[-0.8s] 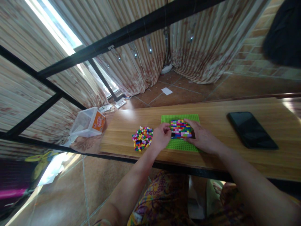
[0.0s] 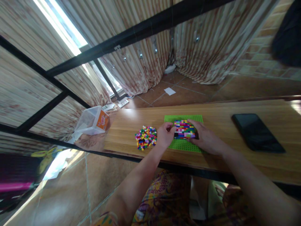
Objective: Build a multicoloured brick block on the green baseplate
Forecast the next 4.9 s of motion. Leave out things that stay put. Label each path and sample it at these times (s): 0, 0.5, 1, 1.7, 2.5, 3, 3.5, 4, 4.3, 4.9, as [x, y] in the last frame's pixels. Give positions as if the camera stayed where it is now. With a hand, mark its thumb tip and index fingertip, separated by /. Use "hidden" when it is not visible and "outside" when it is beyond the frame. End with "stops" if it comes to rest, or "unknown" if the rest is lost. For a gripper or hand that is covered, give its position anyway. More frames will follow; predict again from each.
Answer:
left hand: [176, 127]/[175, 126] [147, 141]/[149, 138] [151, 147]/[151, 144] [161, 136]/[163, 137] [183, 131]/[184, 132] [179, 129]/[179, 125] [181, 129]/[178, 122] [182, 128]/[178, 122] [164, 139]/[163, 134] [153, 145]/[155, 141]

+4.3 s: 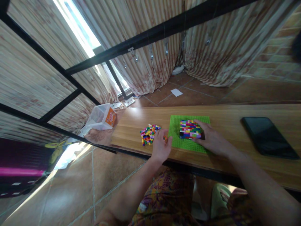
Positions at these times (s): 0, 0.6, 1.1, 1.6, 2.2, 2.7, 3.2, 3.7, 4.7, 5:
small pink brick: hidden hidden [158, 137] [166, 136] [172, 132] [183, 129] hidden hidden [182, 130] [174, 129]
left hand: [169, 137]/[169, 132] [158, 143]/[160, 139] [158, 140]/[160, 139] [166, 137]/[167, 139] [173, 135]/[174, 135] [181, 130]/[185, 132] [185, 132]/[186, 131] [181, 132]/[182, 130] [182, 128]/[182, 131] [175, 128]/[176, 132]

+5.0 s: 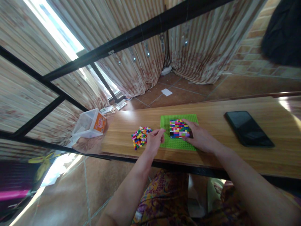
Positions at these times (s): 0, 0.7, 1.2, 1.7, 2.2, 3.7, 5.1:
small pink brick: [164, 130] [167, 130] [171, 129] [173, 131] [171, 129] hidden hidden
left hand: [164, 129]/[166, 133] [166, 133]/[169, 130] [169, 133]/[171, 132] [173, 132]/[174, 131] [170, 128]/[169, 128] [153, 148]/[157, 144] [170, 131]/[171, 131]

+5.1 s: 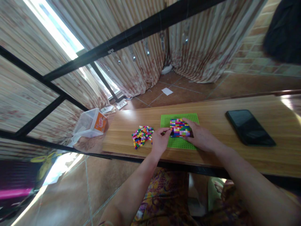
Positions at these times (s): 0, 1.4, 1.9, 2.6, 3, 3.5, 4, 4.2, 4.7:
small purple brick: hidden hidden hidden hidden [168, 138] [178, 132] stops
left hand: [170, 131]/[172, 130] [171, 127]/[172, 132] [152, 140]/[155, 139] [152, 145]/[153, 145] [167, 140]/[170, 139] [177, 132]/[179, 131] [177, 133]/[178, 129] [175, 133]/[177, 129] [176, 135]/[180, 131]

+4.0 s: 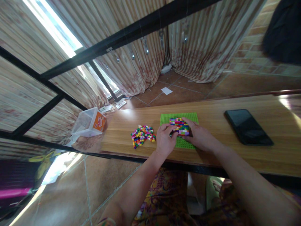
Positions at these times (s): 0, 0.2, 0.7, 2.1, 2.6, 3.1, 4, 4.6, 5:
small yellow brick: hidden hidden hidden hidden [167, 136] [174, 130] hidden hidden hidden
left hand: [176, 133]/[178, 128] [174, 132]/[176, 129] [175, 134]/[179, 131] [152, 141]/[153, 140] [165, 137]/[166, 137] [174, 131]/[175, 131] [174, 135]/[177, 131] [149, 143]/[153, 138] [149, 144]/[151, 141]

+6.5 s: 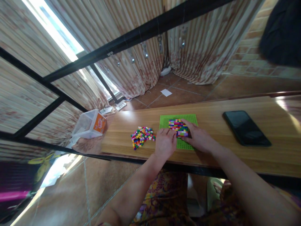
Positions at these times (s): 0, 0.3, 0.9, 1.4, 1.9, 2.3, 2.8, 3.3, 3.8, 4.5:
left hand: [175, 134]/[176, 136] [176, 134]/[177, 132] [177, 134]/[178, 129] [177, 134]/[179, 130] [162, 141]/[164, 134] [149, 142]/[150, 139] [154, 140]/[154, 141] [170, 133]/[170, 134] [170, 132]/[171, 130] [170, 130]/[170, 128]

